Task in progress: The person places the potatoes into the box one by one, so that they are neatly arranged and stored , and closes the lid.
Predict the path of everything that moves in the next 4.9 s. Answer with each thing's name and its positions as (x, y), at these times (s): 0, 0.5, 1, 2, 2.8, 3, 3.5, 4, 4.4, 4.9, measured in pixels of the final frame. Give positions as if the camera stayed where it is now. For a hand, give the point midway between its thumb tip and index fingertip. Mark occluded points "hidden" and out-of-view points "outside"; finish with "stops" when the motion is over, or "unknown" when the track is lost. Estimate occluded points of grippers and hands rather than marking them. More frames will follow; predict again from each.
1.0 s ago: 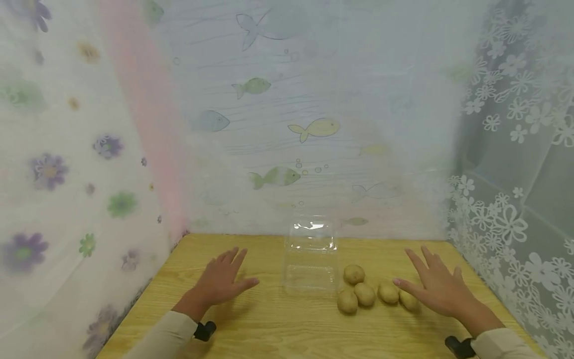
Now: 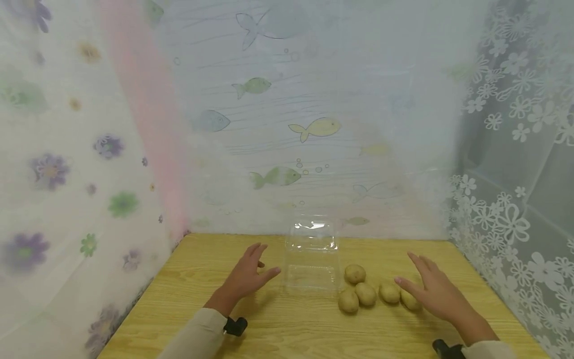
small yellow potato: (411, 298) (411, 298) (411, 298) (411, 298) (412, 298) (412, 298) (413, 297) (412, 297) (411, 294) (409, 286)
left hand: (271, 257) (281, 255) (286, 256) (284, 263) (281, 271) (281, 272) stops
right hand: (399, 264) (397, 271) (399, 279) (399, 287) (401, 293) (401, 294) (403, 296) (403, 294) (402, 291) (400, 282)

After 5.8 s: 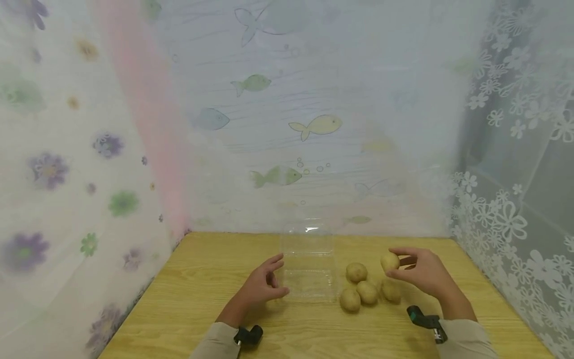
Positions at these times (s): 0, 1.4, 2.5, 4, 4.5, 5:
small yellow potato: (390, 263) (343, 249) (308, 258) (295, 273) (294, 275) (292, 277)
right hand: (383, 259) (338, 247) (305, 256) (291, 271) (290, 274) (289, 278)

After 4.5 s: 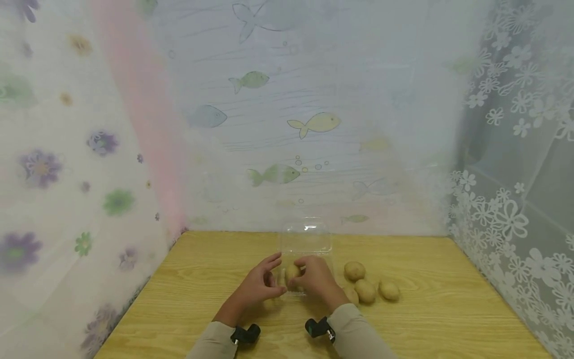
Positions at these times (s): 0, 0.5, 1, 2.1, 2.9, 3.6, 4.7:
right hand: (288, 273) (288, 278) (289, 280) (289, 273) (289, 272) (290, 269) (314, 264)

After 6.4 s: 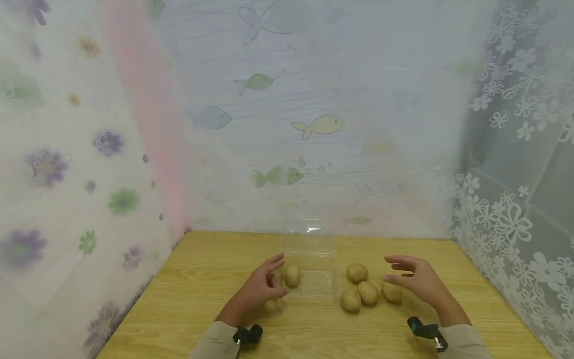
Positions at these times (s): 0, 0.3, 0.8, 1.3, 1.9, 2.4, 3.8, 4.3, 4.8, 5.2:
small yellow potato: (392, 292) (392, 292) (392, 292) (392, 292) (391, 292) (390, 291) (390, 289) (389, 287) (382, 276) (371, 265)
right hand: (382, 265) (388, 268) (390, 276) (389, 279) (388, 283) (388, 284) (386, 284) (384, 281) (377, 270) (368, 261)

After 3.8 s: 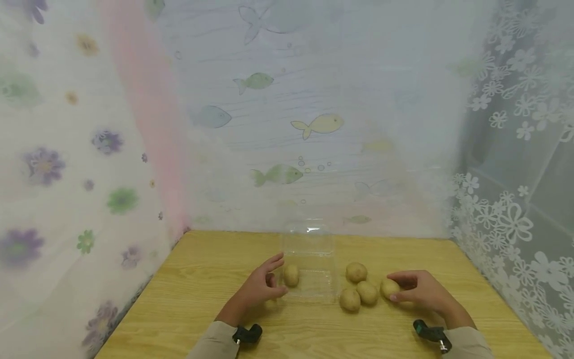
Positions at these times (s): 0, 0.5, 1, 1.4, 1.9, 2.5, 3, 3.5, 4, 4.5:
small yellow potato: (390, 289) (389, 287) (382, 276) (371, 265) (364, 255) (356, 246) (343, 247) (329, 255) (323, 259) (318, 260)
right hand: (386, 284) (385, 281) (378, 269) (368, 261) (361, 252) (352, 244) (339, 246) (325, 253) (318, 259) (313, 259)

